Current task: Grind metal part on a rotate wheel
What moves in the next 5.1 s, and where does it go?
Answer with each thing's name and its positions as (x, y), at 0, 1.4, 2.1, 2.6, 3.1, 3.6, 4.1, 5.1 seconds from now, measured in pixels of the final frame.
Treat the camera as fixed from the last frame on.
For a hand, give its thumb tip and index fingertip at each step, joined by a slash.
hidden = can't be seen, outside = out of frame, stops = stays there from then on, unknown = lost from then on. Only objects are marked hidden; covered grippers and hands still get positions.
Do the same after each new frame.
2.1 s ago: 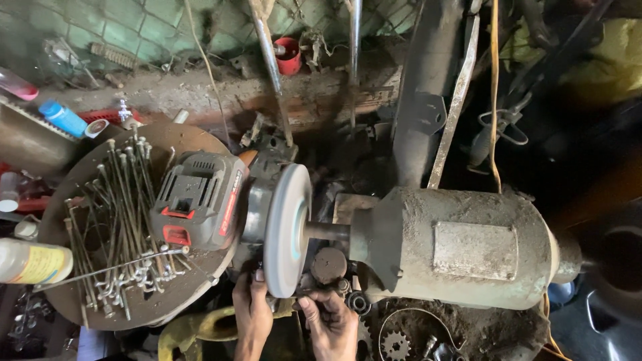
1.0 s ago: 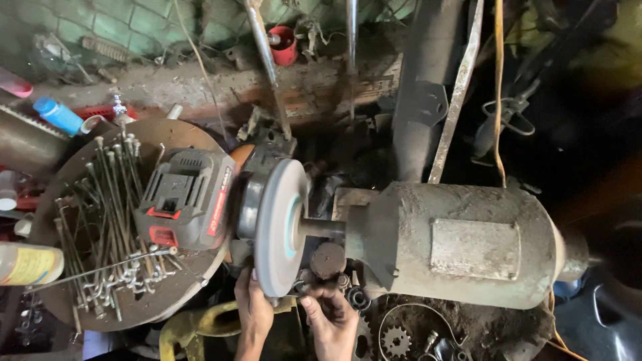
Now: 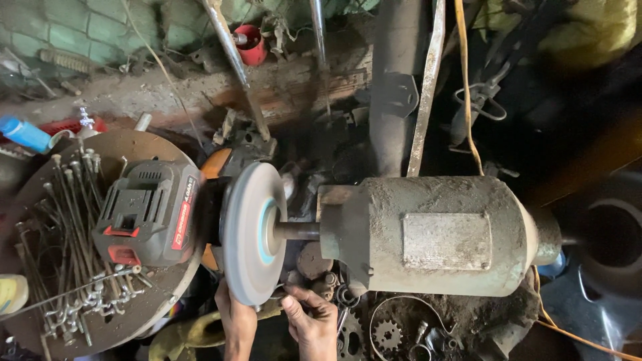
left hand: (232, 276)/(240, 269) (235, 273)/(237, 257) (241, 273)/(225, 260) (235, 277)/(240, 270) (234, 275)/(247, 275) (239, 271)/(238, 254) (238, 272)/(239, 253) (234, 277)/(240, 260)

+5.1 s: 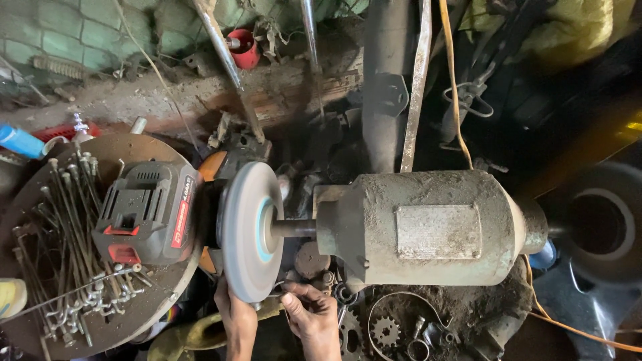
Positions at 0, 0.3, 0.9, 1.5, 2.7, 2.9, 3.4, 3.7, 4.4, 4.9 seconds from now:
metal gear shift drum with forks: (260, 304) (260, 304) (259, 303) (258, 304) (259, 303) (258, 303) outside (262, 350) (260, 354) (262, 349)
left hand: (232, 275)/(237, 260) (231, 274)/(234, 265) (230, 275)/(231, 268) (231, 275)/(243, 268) (232, 273)/(240, 258) (232, 272)/(236, 254) outside/(251, 352) outside/(275, 337) stops
right hand: (284, 295)/(284, 290) (285, 293)/(284, 289) (283, 293)/(283, 289) (282, 293)/(281, 289) (282, 293)/(282, 288) (283, 294)/(282, 289) (297, 322)/(300, 308) (298, 336)/(302, 314) (296, 345)/(298, 323) (294, 344)/(296, 320)

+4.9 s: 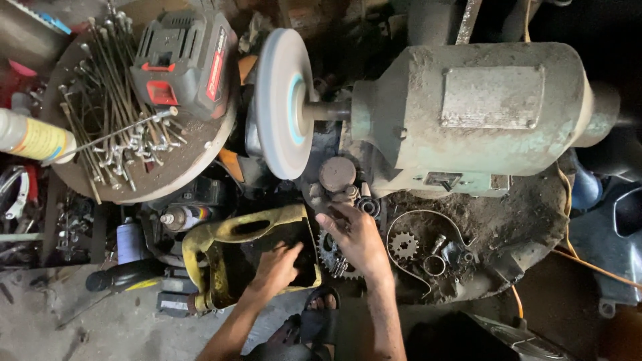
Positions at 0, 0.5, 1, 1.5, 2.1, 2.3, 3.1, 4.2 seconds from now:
metal gear shift drum with forks: (285, 249) (272, 269) (235, 298) (228, 295) (232, 292) (232, 278) (268, 219) (265, 176)
left hand: (289, 266)/(298, 242) (281, 284)/(267, 255) (243, 298)/(222, 291) (238, 297)/(216, 288) (254, 298)/(223, 274) (257, 291)/(225, 262) (267, 207)/(271, 210) (247, 159)/(253, 167)
right hand: (319, 221)/(321, 207) (324, 218)/(325, 207) (289, 261)/(287, 248) (239, 283)/(244, 287) (242, 261)/(257, 286) (258, 242)/(263, 278) (298, 216)/(289, 233) (301, 180)/(299, 184)

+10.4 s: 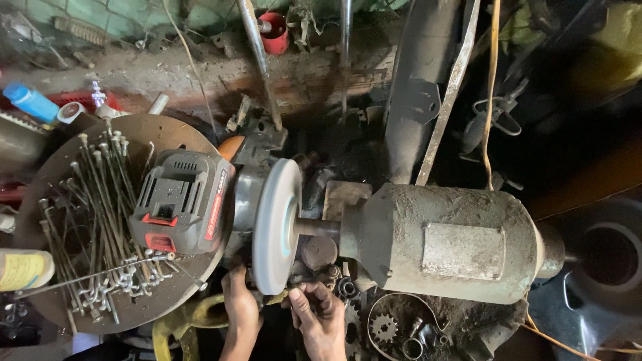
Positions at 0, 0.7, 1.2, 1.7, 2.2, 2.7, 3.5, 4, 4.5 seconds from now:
metal gear shift drum with forks: (261, 295) outside outside outside (258, 352) (263, 294) (266, 305) stops
left hand: (239, 268)/(242, 266) outside/(247, 340) outside outside outside/(259, 329) (240, 278)/(253, 274) (237, 272)/(244, 270) (234, 273)/(240, 273) (231, 280)/(234, 278)
right hand: (293, 289)/(294, 297) (293, 359)/(289, 358) outside outside outside (299, 307)/(297, 306) (297, 289)/(296, 287) (298, 283)/(298, 287) (299, 282)/(299, 288)

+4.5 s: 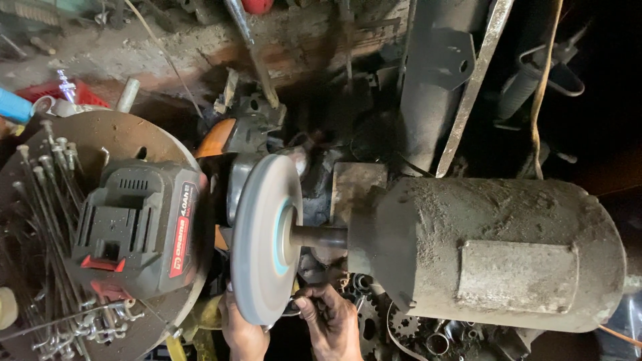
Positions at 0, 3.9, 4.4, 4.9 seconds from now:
left hand: (230, 289)/(235, 283) (264, 314)/(228, 281) (266, 302)/(233, 276) (263, 307)/(231, 277)

